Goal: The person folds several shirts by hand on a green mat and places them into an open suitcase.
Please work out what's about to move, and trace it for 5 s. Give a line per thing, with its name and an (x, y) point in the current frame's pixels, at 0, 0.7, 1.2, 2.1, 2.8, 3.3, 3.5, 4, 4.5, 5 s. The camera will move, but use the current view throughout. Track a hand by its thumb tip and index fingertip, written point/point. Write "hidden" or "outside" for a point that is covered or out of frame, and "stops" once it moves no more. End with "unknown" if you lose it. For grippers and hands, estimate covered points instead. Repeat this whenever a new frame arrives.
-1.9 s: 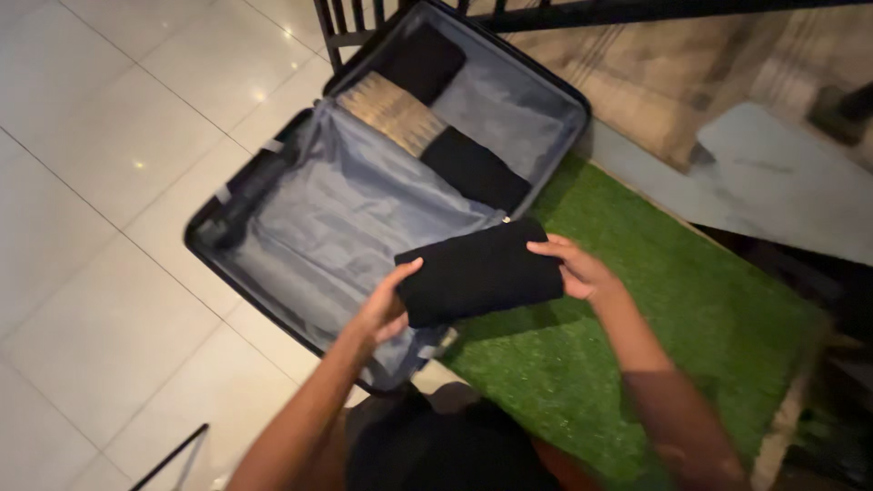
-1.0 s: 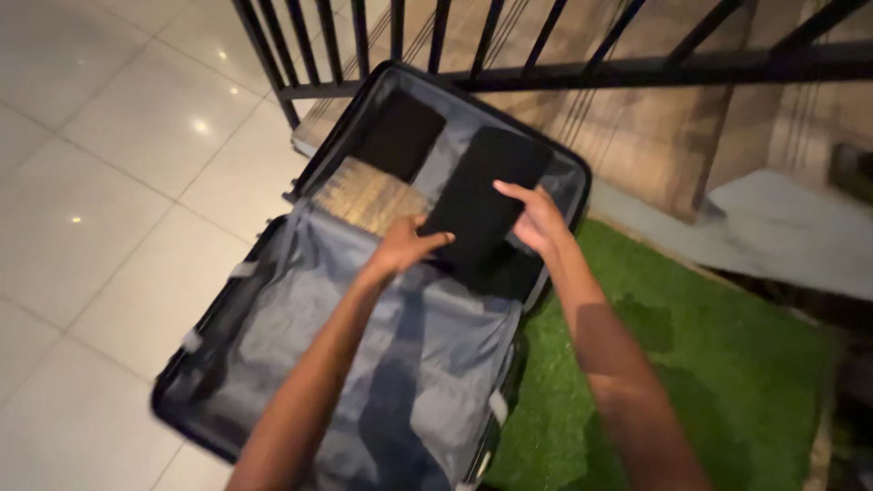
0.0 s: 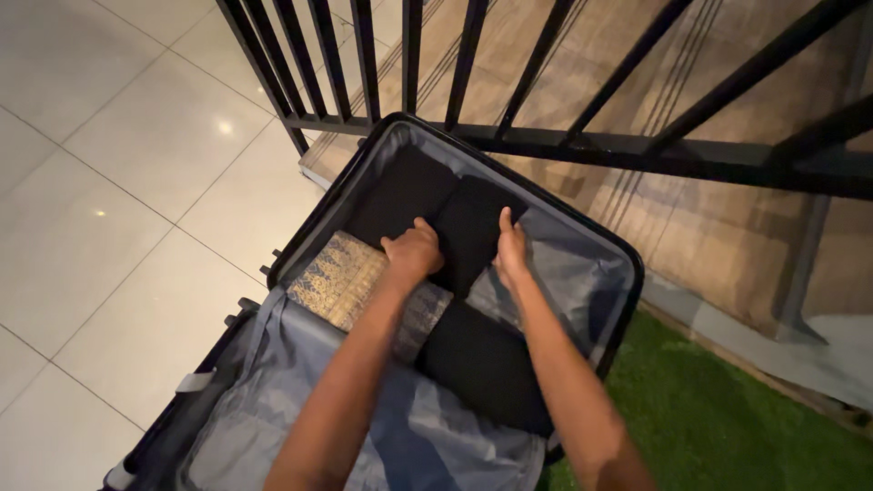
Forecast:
folded black shirt: (471, 232) (444, 216) (450, 211) (452, 208) (455, 209) (458, 210) stops
left hand: (430, 254)/(418, 228) (426, 245)/(421, 195) (428, 240)/(418, 186) (456, 185)/(449, 151) (453, 175)/(456, 145) (463, 188)/(464, 149) (463, 193)/(462, 156) (405, 484)/(394, 444) outside/(404, 486) outside
right hand: (508, 208)/(498, 210) (426, 229)/(436, 182) (428, 218)/(439, 176) (424, 224)/(444, 170) (438, 225)/(463, 172) (440, 218)/(479, 166) (444, 221)/(472, 171) (516, 451)/(545, 424) outside outside

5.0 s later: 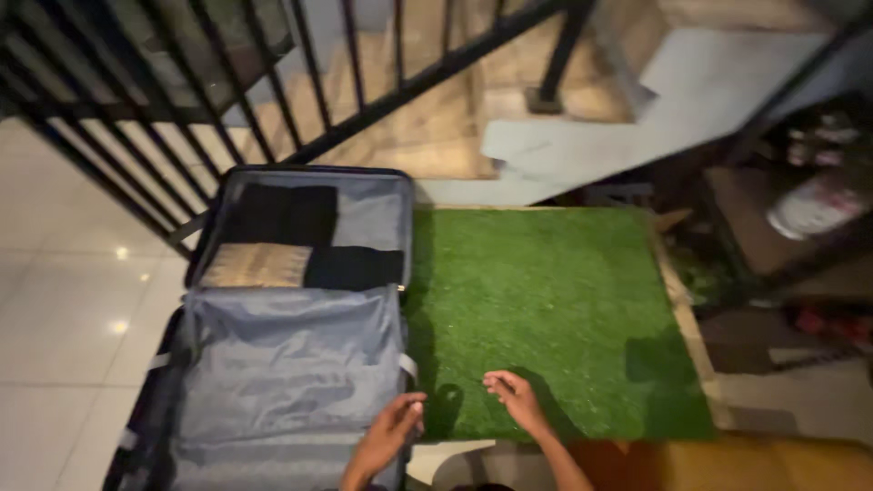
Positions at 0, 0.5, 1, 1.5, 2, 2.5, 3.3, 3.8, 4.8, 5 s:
left hand: (418, 407)/(423, 396) (583, 466)/(585, 470) outside outside outside outside outside outside outside outside
right hand: (491, 376)/(484, 371) (662, 487)/(649, 479) outside outside outside outside outside outside outside outside

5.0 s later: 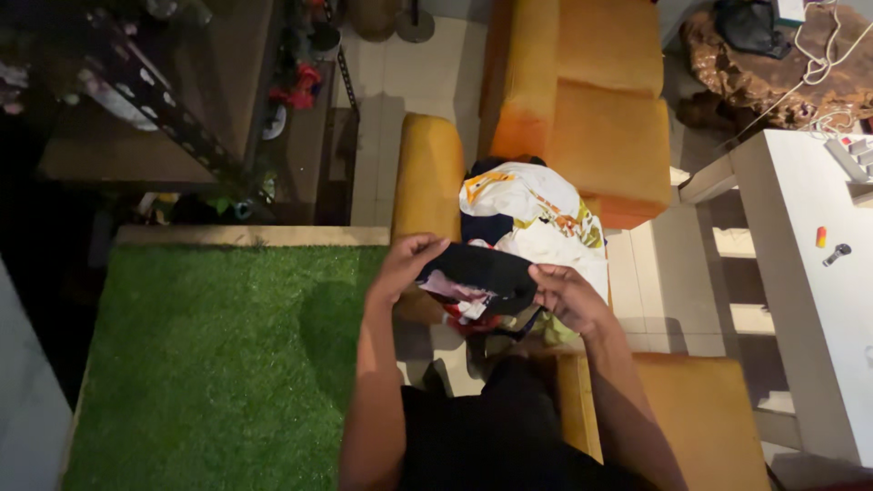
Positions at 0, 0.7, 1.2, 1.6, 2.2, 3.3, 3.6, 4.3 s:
red and white jersey: (473, 284) (488, 289) (496, 282) (474, 283) (496, 244) (204, 281) (7, 432) outside
left hand: (445, 244)/(447, 253) (449, 274)/(457, 252) (455, 248)/(455, 231) (441, 245)/(445, 231) (444, 222)/(425, 194) outside outside outside
right hand: (535, 272)/(531, 273) (546, 258)/(536, 253) (535, 268)/(538, 246) (520, 282)/(519, 274) (580, 162)/(574, 171) (199, 50)/(171, 40) outside outside

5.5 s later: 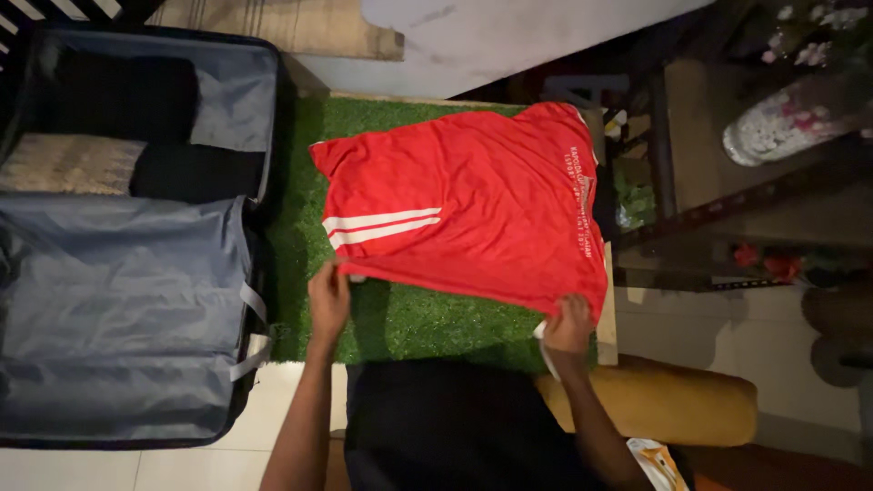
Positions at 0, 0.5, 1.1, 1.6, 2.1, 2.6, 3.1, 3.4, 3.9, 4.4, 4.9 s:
red and white jersey: (464, 205) (458, 188) (477, 11) (466, 120) (452, 245) (461, 203) (452, 198) (455, 203) (461, 192) (459, 199) (468, 199)
left hand: (344, 272)/(345, 263) (225, 158)/(239, 139) outside (174, 116)/(181, 103) (280, 306)/(280, 300) (341, 223)/(336, 217) (274, 191)/(285, 195) (322, 220)/(309, 239) (324, 212)/(318, 222) (317, 232)/(307, 235) (332, 228)/(321, 212)
right hand: (554, 318)/(558, 305) (679, 263)/(659, 242) unknown

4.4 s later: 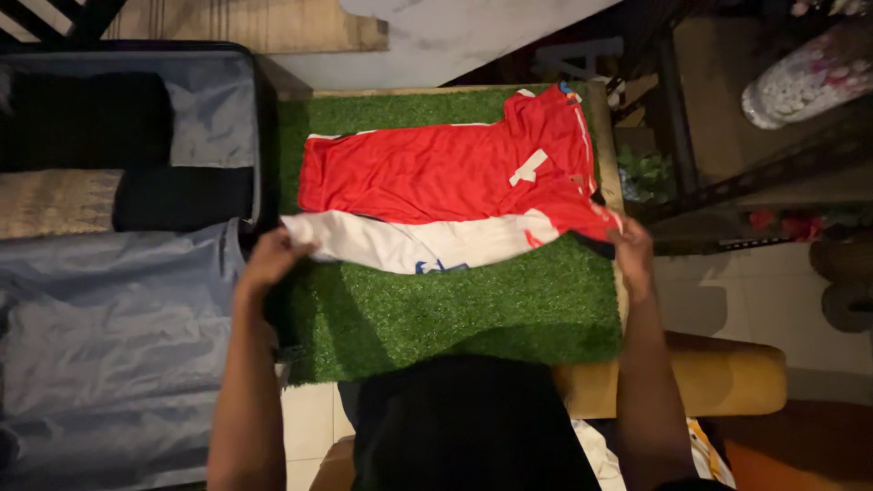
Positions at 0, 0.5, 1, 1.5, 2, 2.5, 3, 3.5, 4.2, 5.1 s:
red and white jersey: (450, 194) (459, 193) (421, 131) (412, 125) (428, 106) (434, 99) (448, 107) (427, 86) (440, 78) (461, 144)
left hand: (310, 241)/(301, 245) (326, 237)/(313, 221) (31, 36)/(22, 39) outside (26, 56)/(16, 16) outside (47, 53)/(45, 25) outside outside (178, 181)/(179, 165)
right hand: (609, 227)/(609, 216) (616, 239)/(621, 240) (770, 85)/(761, 96) (810, 82)/(826, 40) (860, 33)/outside outside outside (847, 37)/(858, 27) outside (778, 175)/(785, 182)

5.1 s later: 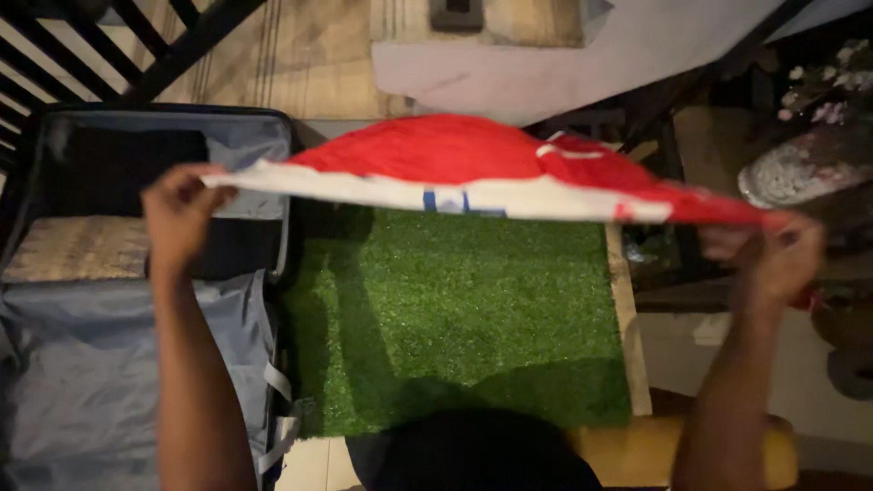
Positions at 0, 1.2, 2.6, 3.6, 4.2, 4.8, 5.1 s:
red and white jersey: (477, 170) (478, 272) (478, 274) (484, 274) stops
left hand: (220, 186)/(223, 172) (346, 343)/(337, 318) (368, 319)/(336, 298) (494, 336)/(486, 299) (558, 256)/(547, 251) (560, 350)/(580, 327) (558, 342)/(569, 329)
right hand: (769, 217)/(776, 225) (610, 343)/(632, 326) (458, 316)/(458, 299) (556, 347)/(583, 326) (556, 348)/(581, 327) (565, 349)/(579, 336) (586, 322)/(615, 324)

